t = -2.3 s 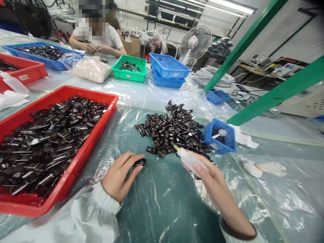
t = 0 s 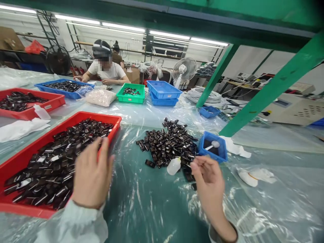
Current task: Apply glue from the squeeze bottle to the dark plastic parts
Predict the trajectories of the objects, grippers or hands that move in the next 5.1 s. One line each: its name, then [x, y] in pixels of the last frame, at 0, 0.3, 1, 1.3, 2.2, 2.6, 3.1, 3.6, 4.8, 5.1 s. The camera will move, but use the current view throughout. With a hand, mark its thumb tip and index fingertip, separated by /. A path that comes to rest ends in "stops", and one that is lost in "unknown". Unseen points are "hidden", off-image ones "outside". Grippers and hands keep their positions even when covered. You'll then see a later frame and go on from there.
translucent glue squeeze bottle: [174, 166] [175, 166] [183, 173] [184, 179] [182, 188] [184, 190] [181, 189] [181, 190] [180, 191] [181, 188]
dark plastic part: [150, 163] [148, 171] [144, 191] [145, 176] [150, 185] [151, 191] [150, 192] [149, 192] [149, 190] [150, 186]
left hand: [116, 158]/[115, 140] [152, 165]/[156, 162] [149, 184]/[146, 190] [145, 175]/[150, 174] [151, 187]/[156, 179] [153, 194]/[158, 185] [152, 195]/[157, 185] [152, 194]/[157, 185] [151, 194]/[156, 182] [146, 189]/[154, 177]
right hand: [189, 164]/[192, 160] [173, 170]/[176, 161] [179, 174]/[179, 165] [182, 179]/[179, 173] [180, 186]/[178, 186] [183, 186]/[178, 189] [183, 187]/[176, 188] [183, 188]/[176, 188] [183, 194]/[176, 186] [181, 190]/[177, 183]

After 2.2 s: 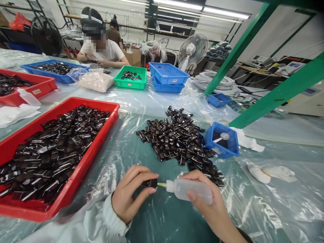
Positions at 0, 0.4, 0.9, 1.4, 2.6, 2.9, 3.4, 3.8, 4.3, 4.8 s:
translucent glue squeeze bottle: [190, 190] [192, 193] [190, 193] [189, 193] [188, 195] [189, 191] [188, 190] [188, 189] [188, 179] [176, 168]
dark plastic part: [150, 183] [152, 191] [150, 192] [149, 191] [149, 188] [150, 183] [150, 185] [149, 185] [139, 168] [140, 172]
left hand: [152, 185]/[158, 176] [155, 193]/[161, 184] [153, 195]/[159, 184] [153, 195]/[159, 184] [151, 193]/[157, 179] [146, 187]/[156, 174] [147, 187]/[155, 177] [147, 188]/[155, 177] [138, 171]/[144, 162] [139, 173]/[145, 165]
right hand: [187, 187]/[183, 184] [191, 188]/[183, 188] [191, 190]/[181, 187] [191, 191]/[181, 187] [191, 198]/[182, 185] [189, 192]/[183, 182] [190, 189]/[182, 183] [189, 188]/[182, 183] [188, 175]/[182, 173] [174, 173]/[181, 165]

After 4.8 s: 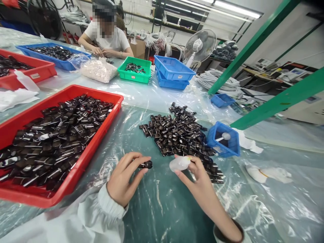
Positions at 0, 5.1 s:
translucent glue squeeze bottle: [180, 163] [164, 158]
left hand: [143, 166]/[150, 159] [146, 156]/[144, 160]

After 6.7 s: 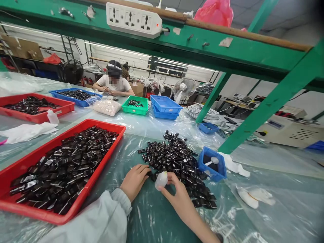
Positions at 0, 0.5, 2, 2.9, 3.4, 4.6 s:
translucent glue squeeze bottle: [161, 180] [161, 191] [182, 193] [181, 196] [182, 197] [179, 200]
dark plastic part: [151, 176] [144, 179] [145, 186] [148, 194] [148, 196] [145, 191]
left hand: [147, 174]/[152, 172] [145, 179]/[146, 177] [146, 190]/[148, 182] [149, 198]/[151, 188] [149, 200]/[151, 190] [143, 192]/[146, 185]
right hand: [161, 184]/[162, 178] [161, 193]/[161, 184] [185, 189]/[177, 189] [183, 192]/[177, 192] [183, 192]/[177, 192] [177, 208]/[177, 184]

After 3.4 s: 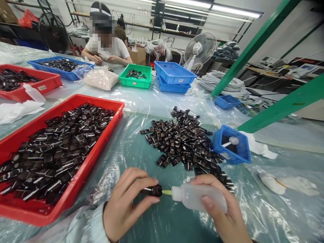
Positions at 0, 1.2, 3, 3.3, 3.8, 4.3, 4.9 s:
translucent glue squeeze bottle: [200, 197] [193, 195] [175, 177] [175, 177] [176, 179] [177, 202] [181, 218]
dark plastic part: [153, 191] [148, 184] [131, 163] [137, 163] [163, 177] [164, 186] [169, 195]
white cloth wad with rubber band: [286, 184] [286, 184] [280, 182] [282, 183] [285, 182] [287, 184] outside
left hand: [154, 195]/[157, 184] [147, 185]/[150, 176] [135, 169]/[132, 158] [142, 169]/[140, 160] [185, 188]/[171, 170] [172, 205]/[176, 185] [176, 211]/[182, 199]
right hand: [203, 191]/[192, 186] [190, 204]/[192, 176] [281, 175]/[285, 170] [280, 174]/[281, 178] [281, 177]/[277, 182] [283, 180]/[280, 180] [237, 237]/[224, 227]

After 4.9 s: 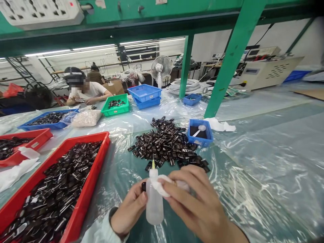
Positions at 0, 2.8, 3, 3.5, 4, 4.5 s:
translucent glue squeeze bottle: [154, 198] [148, 204] [148, 202] [154, 194] [178, 182] [180, 194]
dark plastic part: [144, 186] [138, 192] [138, 191] [141, 189] [136, 186] [140, 196]
white cloth wad with rubber band: [167, 186] [212, 175] [232, 154] [236, 133] stops
left hand: [146, 193]/[158, 187] [138, 201]/[152, 200] [141, 198]/[150, 197] [154, 199]/[154, 189] [135, 186]/[143, 183] [145, 198]/[148, 189]
right hand: [171, 188]/[164, 185] [211, 170]/[208, 166] [227, 153]/[237, 147] [169, 200]/[168, 175] [178, 183]/[172, 170] [180, 189]/[176, 186]

